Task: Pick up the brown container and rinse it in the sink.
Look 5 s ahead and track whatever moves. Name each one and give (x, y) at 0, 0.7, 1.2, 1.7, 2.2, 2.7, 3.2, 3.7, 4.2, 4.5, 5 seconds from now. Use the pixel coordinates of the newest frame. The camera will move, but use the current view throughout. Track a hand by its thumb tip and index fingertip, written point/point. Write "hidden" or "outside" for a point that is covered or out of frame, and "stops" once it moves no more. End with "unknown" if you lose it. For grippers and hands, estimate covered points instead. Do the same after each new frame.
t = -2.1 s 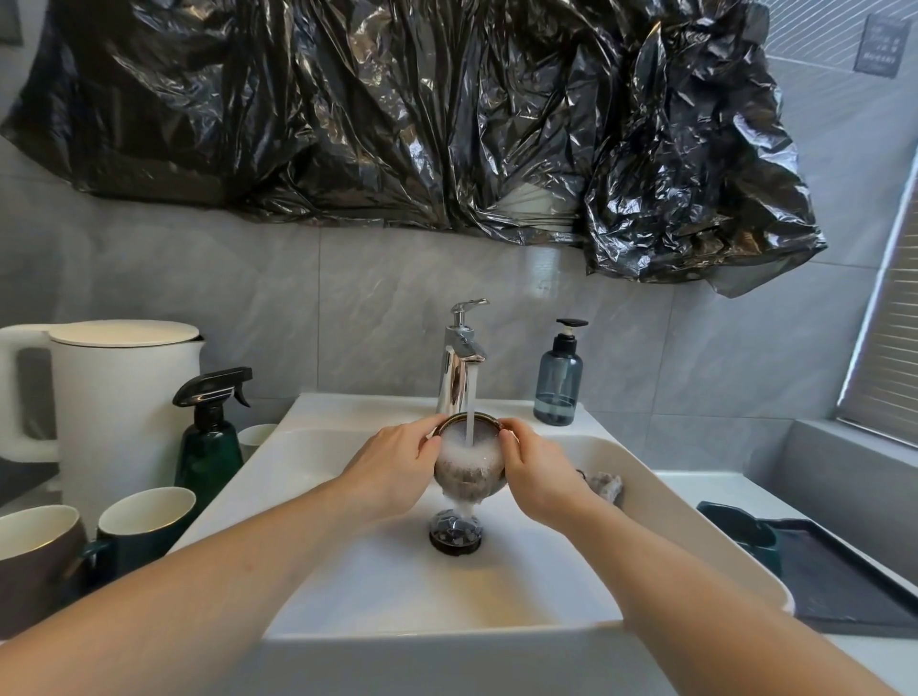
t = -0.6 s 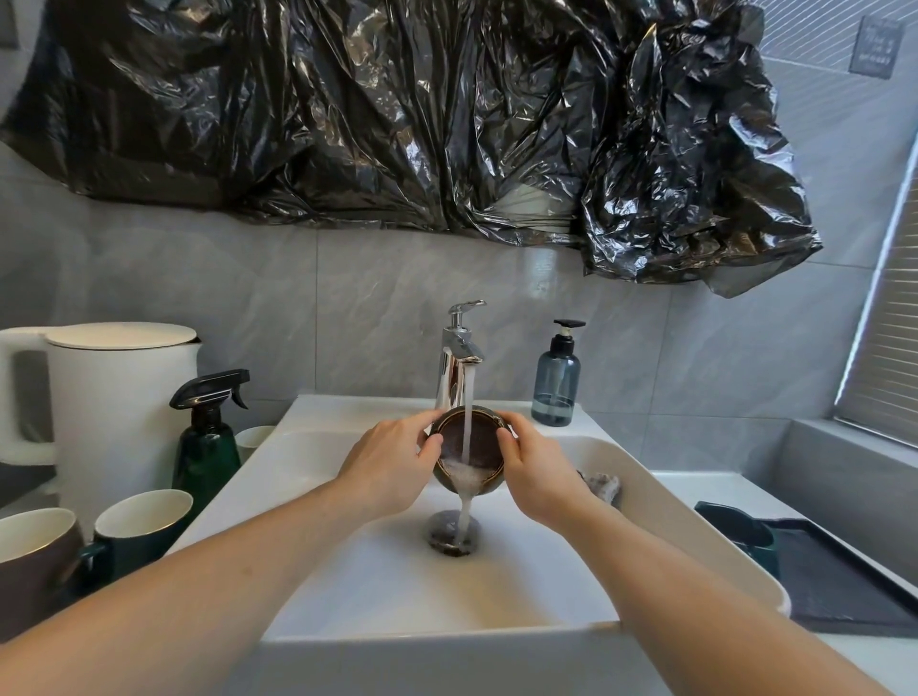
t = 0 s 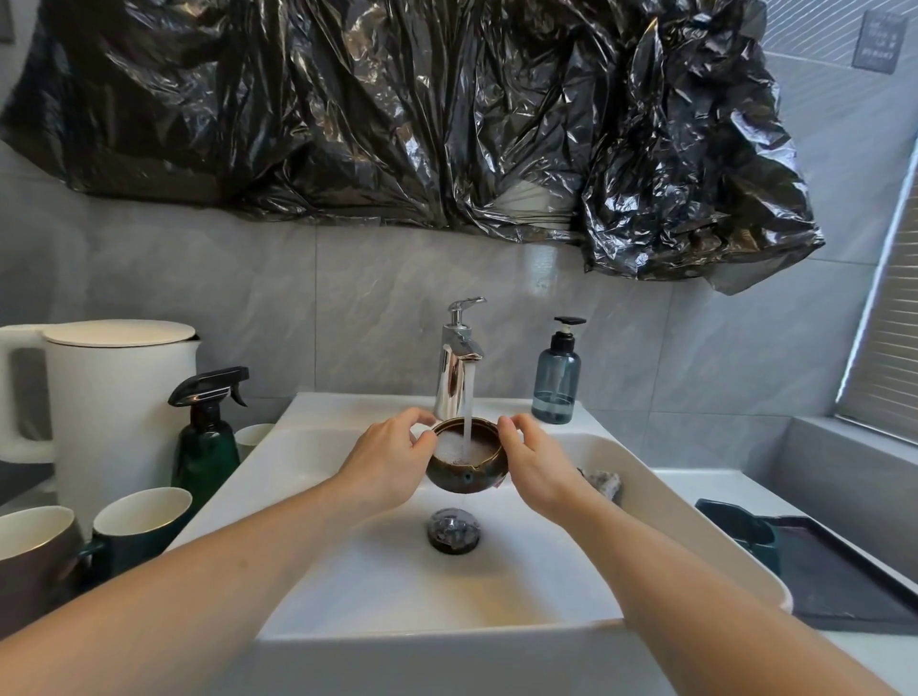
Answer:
left hand: (426, 425)/(437, 420) (425, 427)/(437, 443) (425, 428)/(441, 446) (436, 433)/(448, 408) (438, 435)/(452, 410) (437, 432)/(453, 410) (436, 431)/(450, 412) (434, 427)/(447, 423) (425, 439)/(422, 473) stops
right hand: (505, 415)/(496, 432) (502, 427)/(489, 459) (501, 425)/(487, 455) (499, 435)/(488, 420) (495, 444)/(490, 429) (492, 438)/(487, 425) (497, 432)/(488, 425) (498, 424)/(486, 421) (501, 431)/(487, 438) (500, 434)/(483, 450) (499, 440)/(475, 452)

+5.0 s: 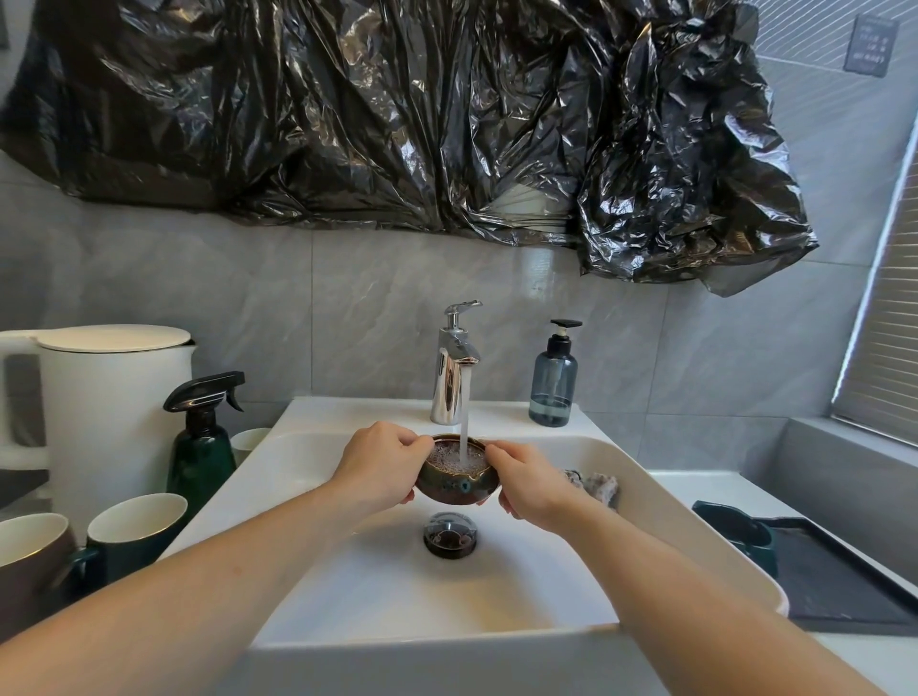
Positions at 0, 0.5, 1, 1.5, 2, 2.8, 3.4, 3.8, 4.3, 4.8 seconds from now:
left hand: (419, 438)/(417, 477) (419, 442)/(417, 482) (416, 443)/(415, 479) (430, 437)/(445, 421) (433, 438)/(449, 416) (431, 452)/(444, 441) (418, 446)/(421, 474) (416, 445)/(415, 475) stops
right hand: (495, 443)/(472, 455) (488, 444)/(472, 472) (493, 440)/(472, 454) (489, 452)/(480, 429) (491, 461)/(484, 436) (492, 435)/(481, 426) (483, 424)/(473, 430) (476, 433)/(479, 435) (480, 445)/(477, 441) (485, 453)/(476, 455)

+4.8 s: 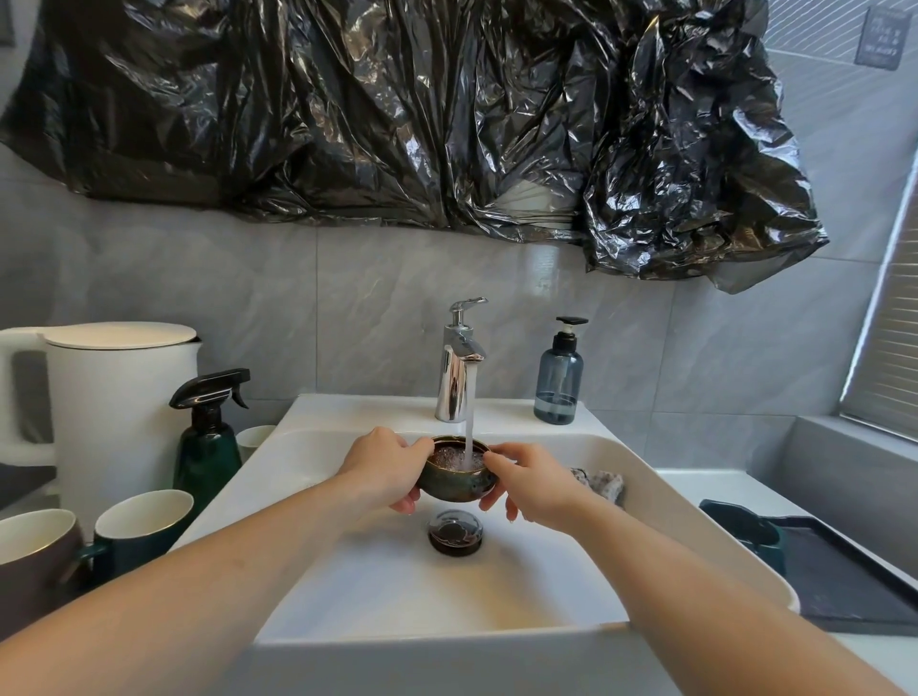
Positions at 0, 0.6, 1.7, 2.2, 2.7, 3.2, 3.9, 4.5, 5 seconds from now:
left hand: (422, 441)/(417, 477) (420, 446)/(417, 489) (440, 447)/(429, 446) (435, 457)/(429, 441) (437, 452)/(436, 436) (441, 430)/(451, 424) (423, 439)/(418, 475) (432, 434)/(422, 457) (429, 437)/(429, 466)
right hand: (491, 450)/(481, 453) (495, 451)/(482, 462) (499, 454)/(489, 428) (495, 466)/(491, 438) (494, 474)/(495, 442) (496, 475)/(492, 446) (496, 435)/(486, 438) (501, 448)/(479, 463) (497, 443)/(476, 454)

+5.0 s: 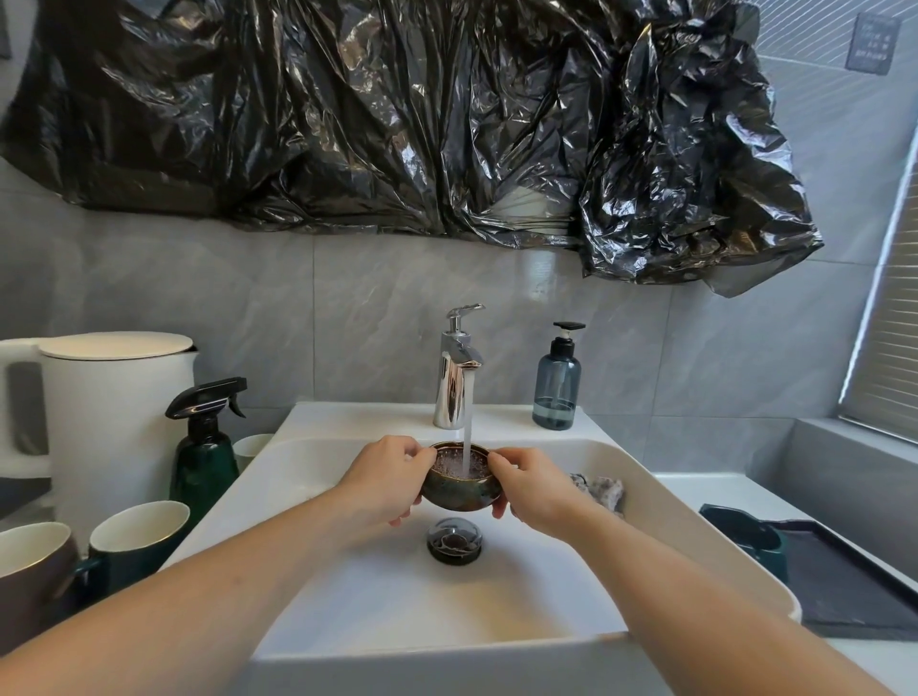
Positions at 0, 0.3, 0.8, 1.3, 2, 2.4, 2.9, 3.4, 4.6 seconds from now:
small brown ceramic bowl: (462, 476) (460, 474) (460, 482) (459, 487) (459, 468) (459, 458) (457, 461) (453, 460) (437, 446)
left hand: (427, 445)/(428, 474) (423, 448)/(429, 469) (421, 462)/(422, 493) (424, 459)/(415, 494) (430, 453)/(432, 449) (437, 450)/(438, 431) (432, 459)/(437, 436) (429, 439)/(435, 431) (404, 456)/(411, 433)
right hand: (495, 450)/(475, 461) (494, 445)/(475, 453) (497, 455)/(476, 472) (493, 468)/(477, 486) (488, 449)/(483, 431) (488, 453)/(484, 430) (483, 477)/(481, 449) (476, 471)/(475, 448) (452, 471)/(466, 413)

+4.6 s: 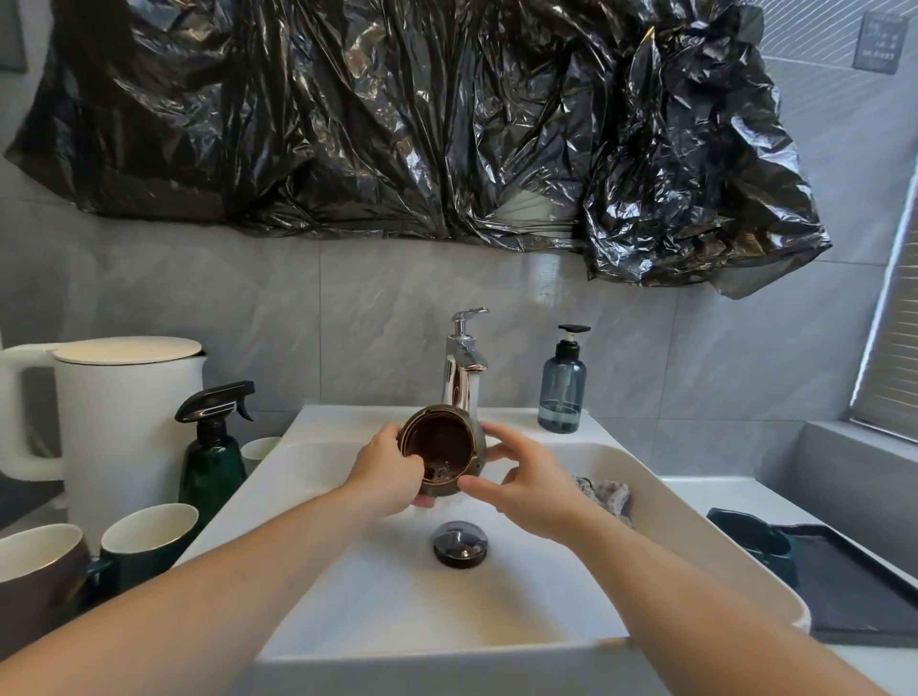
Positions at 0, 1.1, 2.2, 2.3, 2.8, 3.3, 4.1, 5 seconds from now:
small brown ceramic bowl: (442, 449) (467, 463) (471, 460) (473, 457) (469, 450) (469, 457) stops
left hand: (409, 459)/(416, 436) (447, 418)/(465, 459) (459, 455)/(453, 428) (451, 445)/(454, 429) (416, 469)/(445, 424) (448, 373)/(464, 306) (473, 350)/(488, 300) (466, 355)/(486, 314)
right hand: (457, 475)/(471, 417) (464, 461)/(479, 471) (477, 438)/(482, 481) (477, 439)/(481, 473) (460, 476)/(491, 465) (460, 491)/(492, 461) stops

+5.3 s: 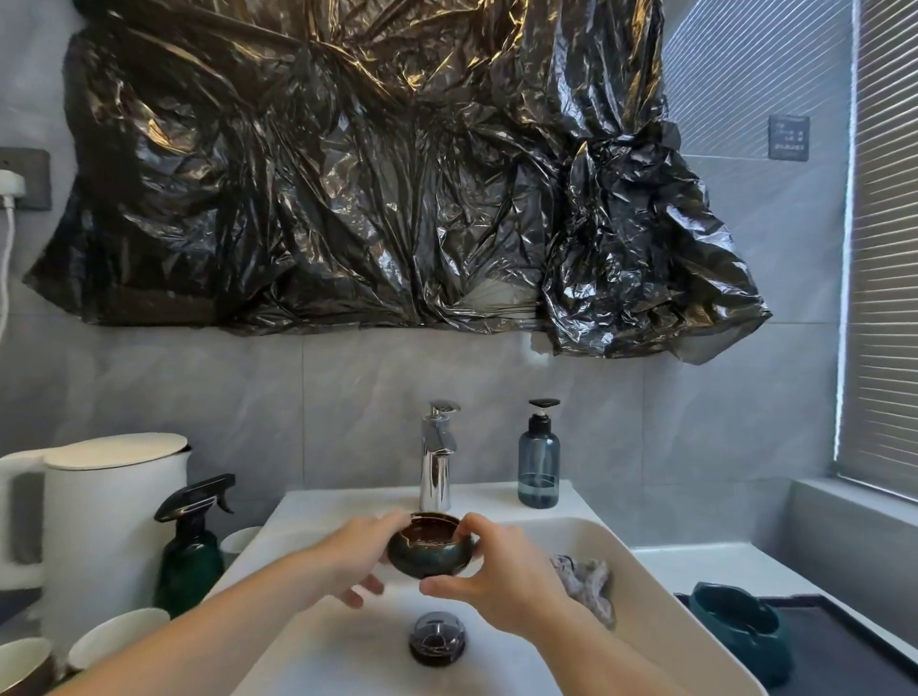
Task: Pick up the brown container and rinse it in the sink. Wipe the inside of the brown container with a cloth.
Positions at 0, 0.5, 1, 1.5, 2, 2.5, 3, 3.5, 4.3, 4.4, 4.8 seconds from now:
small brown ceramic bowl: (429, 545) (397, 565) (391, 560) (387, 548) (398, 548) (406, 549) (389, 540) (410, 564) (392, 555) (396, 563) (385, 536)
gray cloth: (585, 584) (585, 584) (546, 601) (523, 563) (524, 576) (503, 565) (455, 545) (433, 544) (394, 571) (399, 564) (408, 617)
left hand: (406, 514)/(405, 538) (366, 553)/(377, 565) (360, 534)/(369, 554) (367, 516)/(373, 524) (393, 524)/(399, 507) (405, 547)/(414, 514) (406, 509)/(391, 500) (393, 523)/(396, 545) (382, 506)/(386, 523) (390, 514)/(393, 532) (362, 490)/(373, 511)
right hand: (420, 586)/(458, 548) (441, 528)/(472, 486) (550, 599)/(555, 592) (542, 530)/(526, 570) (541, 545)/(531, 574) (516, 545)/(521, 570) (459, 501)/(457, 505) (419, 529)/(423, 525) (419, 570)/(390, 570) (426, 566)/(391, 547) (404, 566)/(377, 553)

